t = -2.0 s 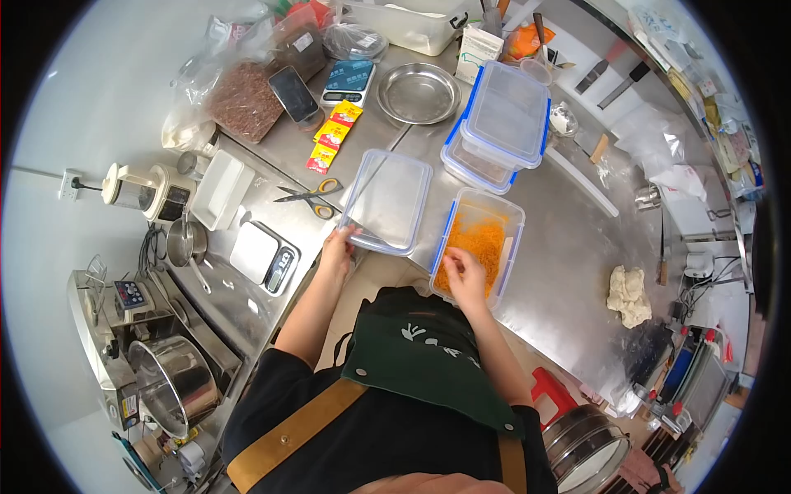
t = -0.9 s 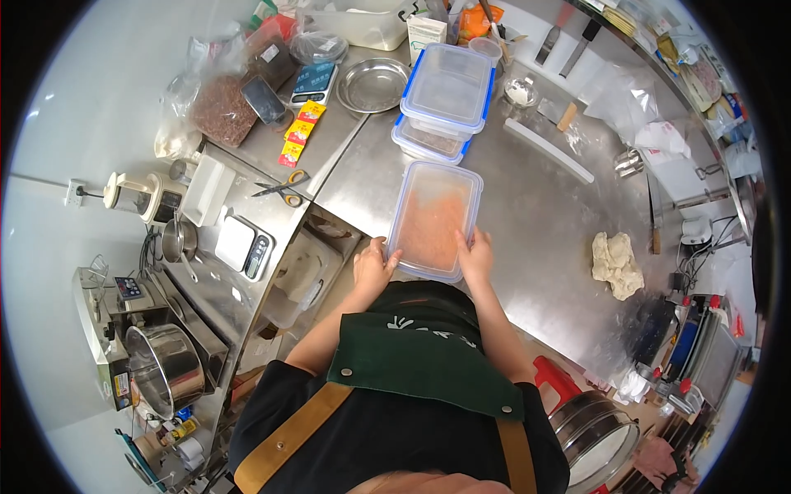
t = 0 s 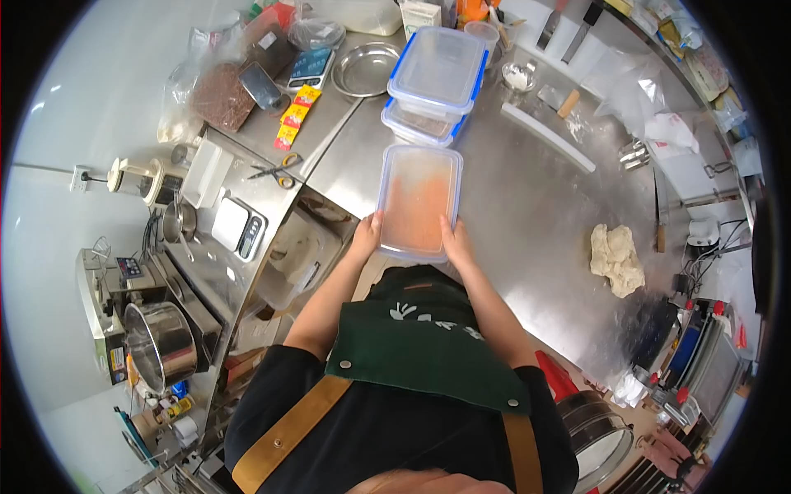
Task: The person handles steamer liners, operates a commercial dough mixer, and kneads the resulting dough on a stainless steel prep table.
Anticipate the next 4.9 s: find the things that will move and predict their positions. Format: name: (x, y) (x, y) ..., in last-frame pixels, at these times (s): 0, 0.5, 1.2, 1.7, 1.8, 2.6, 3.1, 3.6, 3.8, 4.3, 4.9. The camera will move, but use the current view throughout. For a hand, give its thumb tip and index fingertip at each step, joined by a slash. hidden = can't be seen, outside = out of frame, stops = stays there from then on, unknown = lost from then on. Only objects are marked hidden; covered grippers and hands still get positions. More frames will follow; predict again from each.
clear plastic lid: (419, 200) (422, 232) outside outside outside (321, 103) (306, 85) outside outside outside hidden
clear container of orange shreds: (419, 207) (421, 236) (475, 6) outside outside (324, 114) (311, 97) outside outside outside outside
empty clear container with blue-clip lid: (438, 73) (438, 73) (438, 73) (438, 73) (438, 73) (438, 63) (435, 69) (522, 189) (528, 224) (513, 201) (505, 194)
blue-clip container of brown bits: (420, 123) (420, 123) (420, 123) (420, 123) (420, 123) (420, 123) (420, 123) (420, 123) (420, 123) (420, 123) (432, 98)
left hand: (382, 213)/(382, 215) (396, 268)/(387, 252) (388, 16)/(409, 22) outside outside (256, 134)/(270, 132) (247, 129)/(267, 124) outside outside outside (406, 121)/(393, 142)
right hand: (443, 216)/(454, 214) (444, 264)/(457, 260) (519, 120)/(556, 73) (504, 232)/(517, 225) (499, 244)/(509, 240) (469, 97)/(474, 114) (462, 101)/(469, 109) (524, 252)/(528, 245) (517, 282)/(522, 278) (509, 263)/(516, 260) (510, 252)/(512, 251)

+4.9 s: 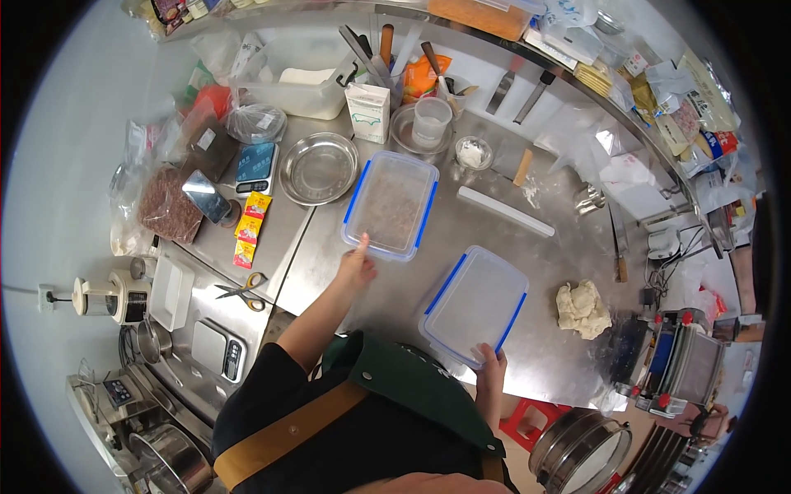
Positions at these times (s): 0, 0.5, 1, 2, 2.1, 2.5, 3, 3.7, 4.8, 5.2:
empty clear container with blue-clip lid: (476, 305) (471, 318) (478, 324) (503, 316) (529, 305) (646, 34) outside hidden hidden hidden
blue-clip container of brown bits: (391, 205) (397, 191) (398, 203) outside outside outside outside hidden hidden hidden
left hand: (366, 232)/(354, 248) (383, 219)/(381, 223) (359, 235)/(371, 224) outside outside (403, 204)/(408, 183) (344, 292)/(346, 289) (359, 284)/(363, 283) (495, 318)/(493, 316) (515, 304)/(514, 300)
right hand: (485, 346)/(486, 342) (480, 355)/(479, 348) (484, 355)/(481, 349) (496, 351)/(499, 342) (522, 346)/(526, 330) (724, 123)/(692, 101) unknown

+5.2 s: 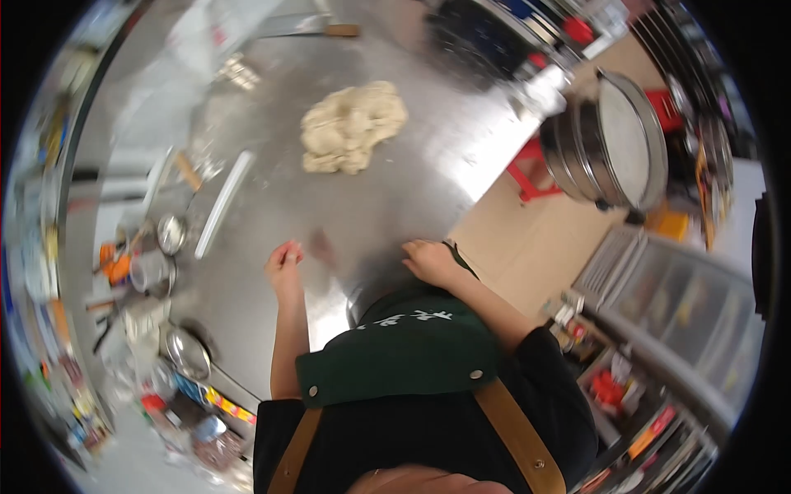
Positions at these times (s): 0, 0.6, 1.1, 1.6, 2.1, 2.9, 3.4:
lump of pale dough: (351, 126) (351, 126) (351, 126) (348, 130) (361, 147) (395, 181) (354, 158)
left hand: (296, 247)/(294, 243) (317, 225)/(314, 221) (310, 206)/(306, 207) (281, 156)/(283, 161) (324, 165)/(326, 164) (331, 187)/(345, 173) (359, 152)/(340, 141)
right hand: (408, 261)/(413, 252) (417, 237)/(418, 232) (424, 129)/(424, 110) (375, 82)/(383, 76) (392, 129)/(394, 103) (400, 130)/(398, 131) (368, 139)/(355, 122)

